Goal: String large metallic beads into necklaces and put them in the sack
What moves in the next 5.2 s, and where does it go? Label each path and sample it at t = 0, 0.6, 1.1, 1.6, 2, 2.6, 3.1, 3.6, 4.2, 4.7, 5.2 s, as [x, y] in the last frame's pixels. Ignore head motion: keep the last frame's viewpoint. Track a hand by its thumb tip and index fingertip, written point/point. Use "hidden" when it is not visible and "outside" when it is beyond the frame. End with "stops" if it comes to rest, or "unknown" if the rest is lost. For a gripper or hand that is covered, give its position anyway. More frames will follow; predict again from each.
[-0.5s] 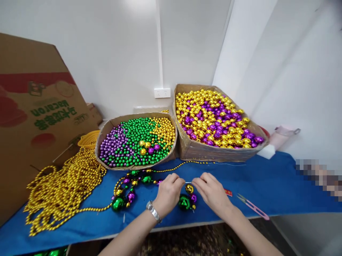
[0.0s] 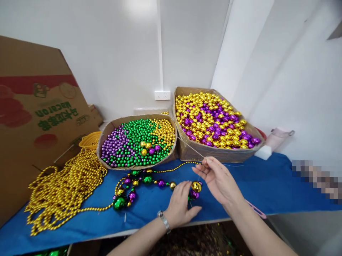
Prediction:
long beading needle: [192, 149] [249, 165] [217, 170] [251, 172] [199, 180] [192, 179] [202, 171] [224, 177] [202, 192] [198, 195] [197, 189]
small purple bead: [201, 183] [201, 183] [201, 183] [201, 183] [201, 183] [201, 183] [214, 182] [202, 182] [187, 174] [186, 178] [202, 199]
left hand: [197, 205]/[193, 184] [171, 192]/[172, 192] [187, 206]/[190, 186] [178, 198]/[179, 196] [198, 195]/[197, 181] [202, 182]/[203, 187] [217, 179]/[219, 182] [206, 175]/[209, 177] [188, 171]/[189, 173] [187, 174]/[186, 175] [174, 169]/[173, 165]
right hand: [206, 158]/[204, 163] [258, 176]/[261, 182] [235, 182]/[232, 186] [268, 183]/[267, 188] [221, 189]/[217, 194] [211, 194]/[207, 183] [219, 188]/[217, 181] [227, 200]/[223, 189] [215, 212]/[209, 205] [210, 211]/[203, 205] [208, 208]/[204, 201]

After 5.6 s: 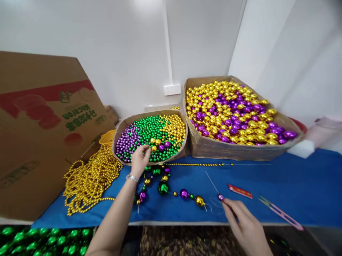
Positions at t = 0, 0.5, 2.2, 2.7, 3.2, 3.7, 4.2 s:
long beading needle: [214, 186] [218, 183] [208, 179] [205, 178] [194, 185] [187, 190] [188, 200]
small purple bead: [221, 197] [223, 195] [207, 203] stops
left hand: [149, 149]/[149, 146] [108, 167]/[107, 165] unknown
right hand: [225, 208]/[221, 202] [227, 205]/[224, 198] [216, 195]/[210, 190] [215, 195]/[209, 191] [205, 206]/[200, 196] [207, 213]/[200, 203] [205, 216]/[198, 207]

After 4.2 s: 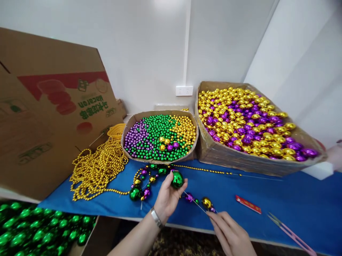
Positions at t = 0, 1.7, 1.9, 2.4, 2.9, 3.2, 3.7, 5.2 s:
long beading needle: [196, 203] [207, 183] [208, 181] [208, 182] [215, 186] [218, 176] [211, 181] [206, 189]
large green bead: [177, 180] [226, 197] [237, 196] [240, 196] [230, 194] [234, 200] [237, 220] [237, 220]
small gold bead: hidden hidden [196, 156] [199, 167] [212, 182] [222, 190] hidden hidden
medium purple bead: [170, 148] [170, 148] [170, 148] [170, 148] [170, 148] [170, 148] hidden [191, 171]
left hand: [173, 172]/[175, 174] [191, 147]/[193, 147] [195, 154]/[196, 153] [198, 166]/[198, 163] [213, 178]/[211, 179] [218, 175]/[218, 176] [179, 146]/[183, 144] [189, 166]/[190, 165]
right hand: [214, 223]/[206, 212] [226, 210]/[220, 202] [226, 207]/[220, 201] [227, 208]/[220, 201] [227, 200]/[222, 196] [223, 193]/[219, 184] [220, 196]/[215, 190] [223, 209]/[215, 199]

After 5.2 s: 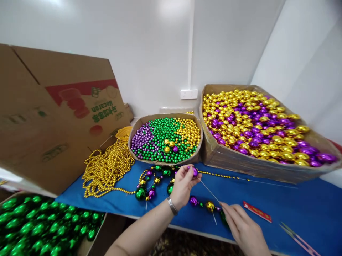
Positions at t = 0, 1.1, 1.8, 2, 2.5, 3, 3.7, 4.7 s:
medium purple bead: [193, 172] [203, 179] [202, 173] [201, 173] [198, 173] [200, 175] stops
left hand: [192, 167]/[193, 167] [206, 178]/[203, 172] [206, 173]/[202, 169] [206, 174]/[200, 168] [205, 174]/[199, 168] [207, 176]/[200, 169] stops
right hand: [226, 212]/[219, 202] [230, 209]/[222, 200] [229, 205]/[221, 199] [227, 205]/[220, 197] [227, 205]/[219, 198] [227, 206]/[220, 198] [226, 207]/[219, 199] [226, 210]/[219, 202]

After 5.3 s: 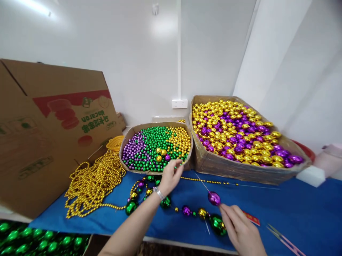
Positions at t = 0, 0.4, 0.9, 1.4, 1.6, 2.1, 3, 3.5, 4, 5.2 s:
multicolored bead necklace: [149, 190] [149, 190] [149, 190] [149, 190] [160, 188] [159, 185] [170, 184] [178, 179] [179, 179] [163, 189]
long beading needle: [206, 188] [204, 187] [201, 190] [204, 189] [213, 190] [225, 186] [306, 212] [303, 221] [306, 221] [306, 221]
large green bead: [217, 225] [217, 225] [217, 225] [217, 225] [217, 225] [217, 225] [201, 205] [218, 206] [217, 199] [215, 212]
medium purple bead: [214, 198] [212, 197] [209, 199] [210, 195] [216, 194] [221, 197] [225, 192] [228, 189] [229, 185] hidden
small green bead: hidden hidden [188, 174] [196, 175] [211, 187] hidden hidden [228, 183] [229, 180] hidden
left hand: [183, 168]/[185, 163] [178, 164]/[179, 162] [186, 172]/[188, 170] [196, 174]/[196, 171] [211, 182]/[211, 179] [225, 188]/[226, 189] [228, 188]/[225, 192] [233, 170]/[231, 174] [230, 168]/[228, 171] [239, 196]/[231, 199]
right hand: [223, 213]/[217, 206] [221, 210]/[216, 204] [219, 212]/[212, 206] [221, 206]/[214, 201] [223, 200]/[217, 198] [231, 199]/[227, 190] [328, 206]/[322, 209] [315, 206]/[315, 203] [247, 184]/[248, 181] [239, 190]/[238, 194]

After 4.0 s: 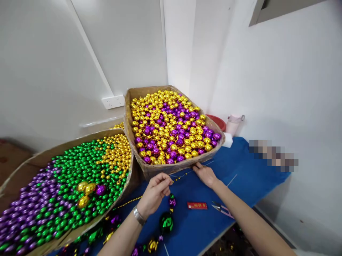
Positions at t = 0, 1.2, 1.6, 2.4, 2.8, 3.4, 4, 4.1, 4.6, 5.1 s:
multicolored bead necklace: [111, 232] outside outside outside outside outside outside outside outside outside
large green bead: [166, 223] outside outside outside outside outside outside outside outside outside
medium purple bead: [172, 202] hidden hidden outside outside outside hidden hidden hidden hidden
left hand: [170, 178]/[170, 181] [178, 228]/[174, 227] [173, 213]/[173, 216] [179, 226]/[178, 228] [172, 229]/[170, 230] [158, 232]/[157, 231] [148, 245]/[157, 237] [145, 240]/[153, 234] [136, 239]/[145, 234] [139, 250]/[143, 244]
right hand: [193, 172]/[193, 168] [179, 211]/[180, 213] [185, 210]/[184, 218] [17, 251]/outside [120, 222]/[128, 212] [167, 243]/[170, 246] [153, 233]/[148, 226] [148, 243]/[145, 230] [140, 231]/[143, 234] [148, 239]/[146, 235]

